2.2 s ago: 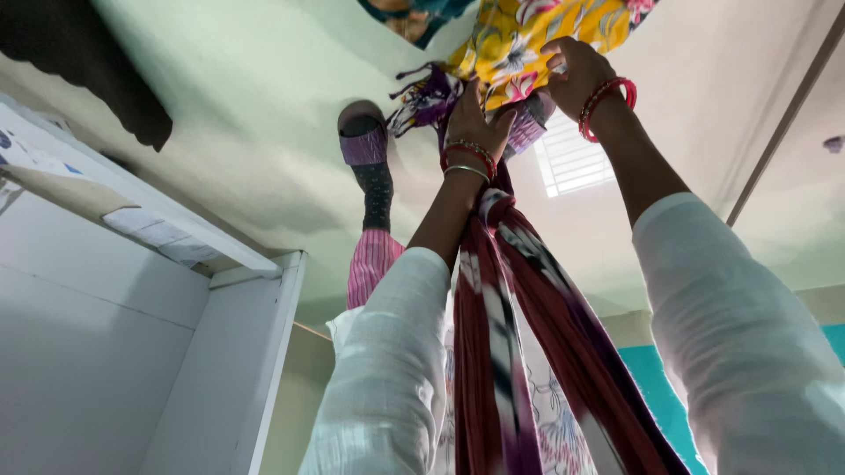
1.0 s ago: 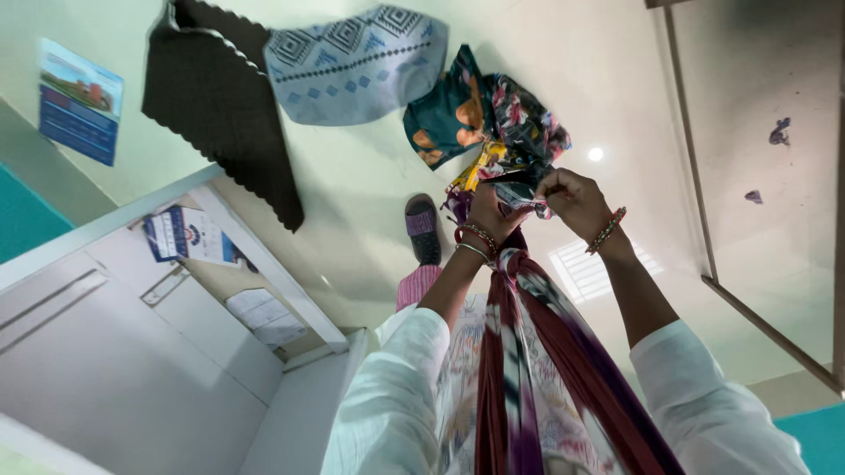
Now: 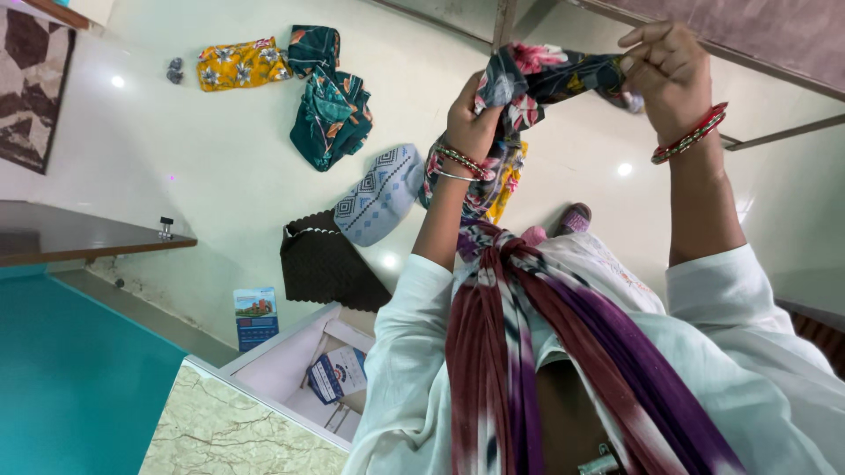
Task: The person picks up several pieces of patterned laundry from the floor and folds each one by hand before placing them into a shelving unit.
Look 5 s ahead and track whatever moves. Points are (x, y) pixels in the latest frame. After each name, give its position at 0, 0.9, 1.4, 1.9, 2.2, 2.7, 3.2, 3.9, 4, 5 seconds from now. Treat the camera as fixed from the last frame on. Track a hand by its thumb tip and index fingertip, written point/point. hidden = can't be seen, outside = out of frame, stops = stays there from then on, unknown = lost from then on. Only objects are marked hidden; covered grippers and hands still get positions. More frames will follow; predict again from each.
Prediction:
dark grey floral cloth: (508, 112) (767, 106) (707, 134) (638, 116) (574, 128) (580, 94) (611, 78) (675, 62) (703, 59) (692, 63)
left hand: (503, 97)/(499, 73) (679, 17)/outside (589, 97)/(590, 94) (520, 96)/(531, 82) (517, 204)/(499, 205) (466, 89)/(468, 84) (467, 55)/(471, 51) (507, 49)/(490, 47) (519, 44)/(497, 45) (699, 40)/(697, 8)
right hand: (634, 64)/(631, 49) outside outside (794, 50)/(797, 46) (649, 155)/(646, 154) (745, 41)/(745, 40) (790, 38)/(794, 34) outside outside (719, 63)/(746, 29)

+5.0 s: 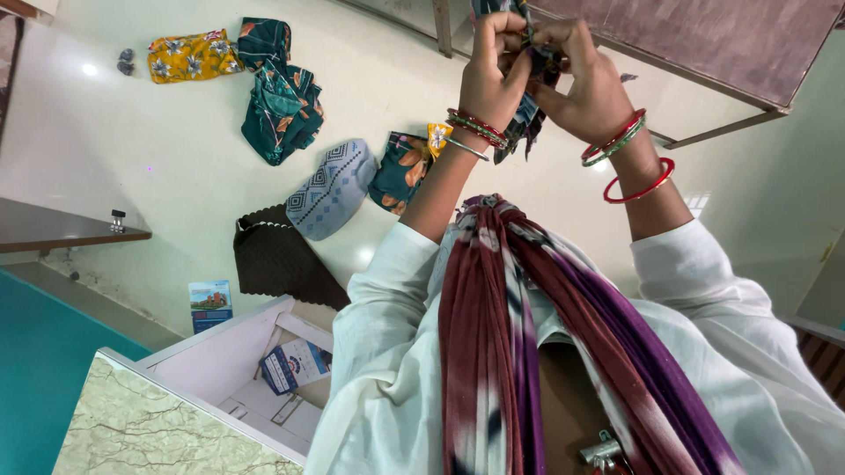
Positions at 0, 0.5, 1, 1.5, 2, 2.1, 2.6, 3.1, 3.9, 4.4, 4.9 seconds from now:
dark grey floral cloth: (528, 73) (569, 107) (567, 83) (530, 140) (523, 168) (526, 164) (572, 148) (731, 139) (738, 243) (773, 416) outside
left hand: (532, 50)/(522, 21) (499, 105)/(464, 39) (516, 128)/(509, 127) (465, 94)/(474, 93) (476, 139)/(451, 105) (481, 136)/(473, 110) (502, 148)/(505, 126) (601, 143)/(594, 92) (606, 227)/(622, 196) (669, 296)/(668, 300) (645, 372)/(667, 363)
right hand: (543, 74)/(555, 43) (632, 58)/(626, 48) (710, 34)/(712, 15) (588, 113)/(586, 105) (577, 145)/(594, 121) (584, 137)/(598, 102) (621, 146)/(617, 108) (804, 112)/(824, 125) (684, 288)/(697, 281) (647, 412)/(664, 416) outside/(664, 459)

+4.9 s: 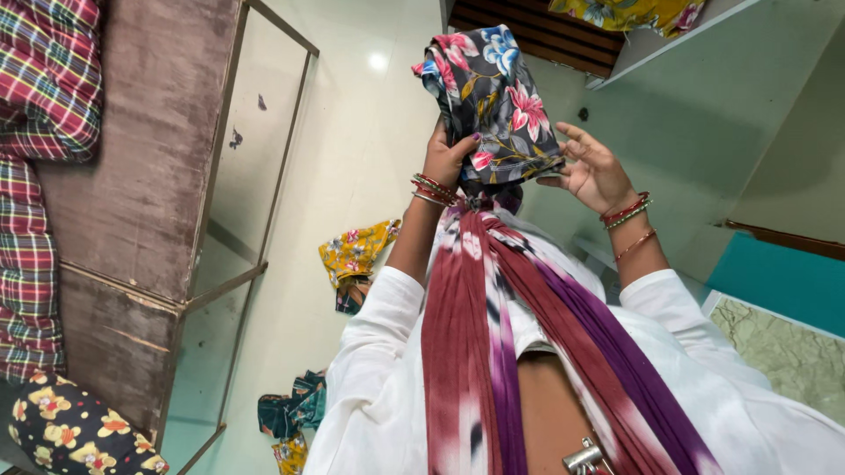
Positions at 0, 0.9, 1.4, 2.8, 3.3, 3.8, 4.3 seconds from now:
dark grey floral cloth: (491, 108) (451, 79) (488, 10) outside stops
left hand: (476, 139)/(468, 113) (426, 125)/(426, 87) (454, 75)/(456, 36) (451, 134)/(446, 108) (339, 193)/(321, 184) (330, 176)/(300, 187) (423, 251)/(401, 274)
right hand: (573, 143)/(556, 127) (476, 141)/(487, 124) (513, 73)/(520, 56) (471, 120)/(467, 104) (404, 141)/(386, 136) (338, 144)/(325, 152) (432, 175)/(423, 185)

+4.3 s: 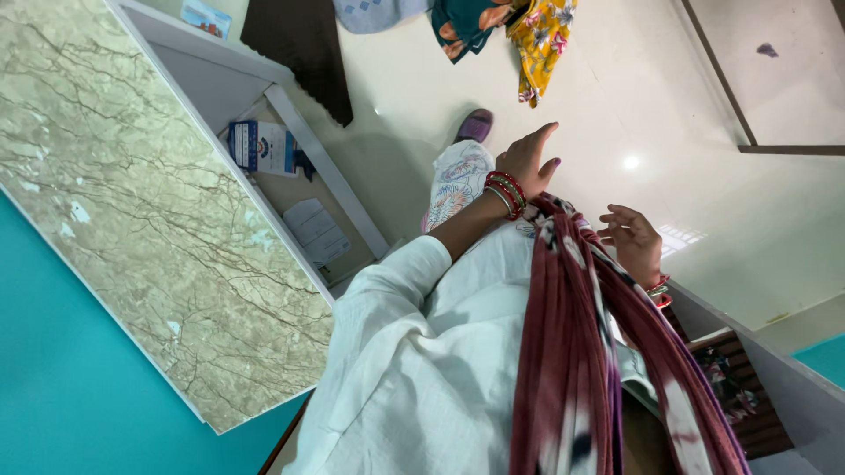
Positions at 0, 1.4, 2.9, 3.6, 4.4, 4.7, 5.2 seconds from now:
teal cloth with orange leaves: (467, 24) (467, 24) (467, 24) (467, 24) (463, 16) outside outside
left hand: (558, 162)/(555, 123) outside outside (486, 4)/outside outside/(464, 13) outside outside
right hand: (615, 221)/(612, 205) outside outside outside (491, 25)/(492, 26) (465, 11)/(466, 8) outside

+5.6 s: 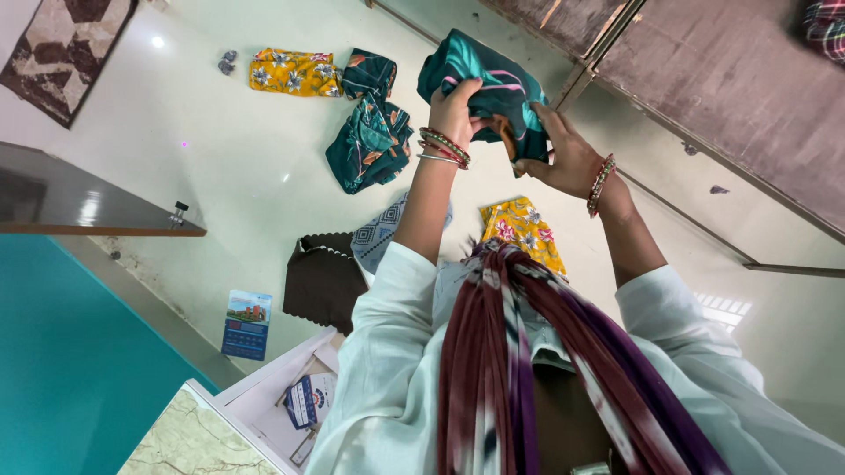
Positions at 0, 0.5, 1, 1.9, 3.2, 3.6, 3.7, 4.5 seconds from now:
teal cloth with orange leaves: (488, 95) (531, 113) (512, 109) (486, 162) (472, 153) (444, 194) (446, 155) (443, 200)
left hand: (475, 80)/(473, 78) (536, 133)/(529, 95) (397, 83)/(403, 80) (382, 132)/(387, 142) (415, 146)/(422, 155) (394, 148)/(401, 151) (380, 149)/(389, 148) (390, 194)/(401, 192)
right hand: (520, 169)/(535, 103) (533, 135)/(529, 122) (619, 104)/(621, 87) (574, 129)/(577, 117) (563, 103)/(558, 83) (496, 180)/(493, 173) (502, 171)/(501, 169) (496, 203)/(486, 194)

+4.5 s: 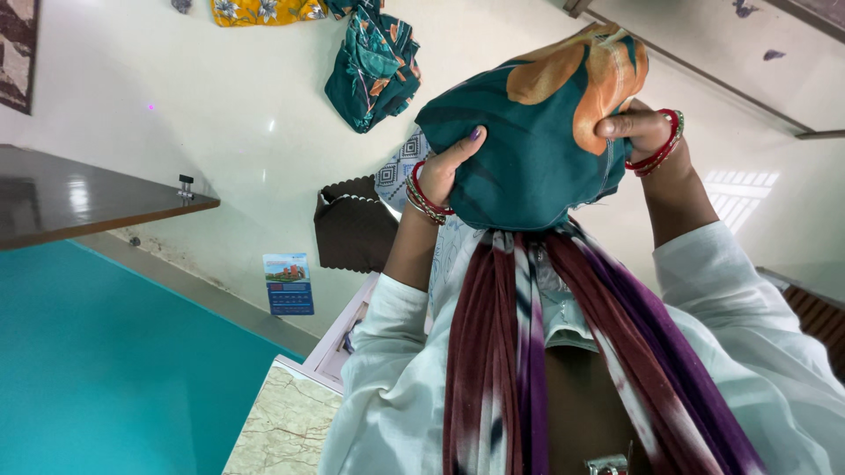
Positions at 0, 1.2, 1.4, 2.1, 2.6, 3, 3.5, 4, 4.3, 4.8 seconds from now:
teal cloth with orange leaves: (535, 132) (700, 274) (771, 344) outside outside outside (804, 381) (820, 360) (826, 371) outside
left hand: (476, 136)/(486, 131) (651, 253)/(673, 217) (727, 291)/(744, 283) outside outside outside/(844, 416) (827, 366)/(824, 360) (816, 343)/(825, 334) (827, 354)/outside outside
right hand: (604, 125)/(586, 115) (744, 290)/(766, 270) (823, 364)/outside unknown

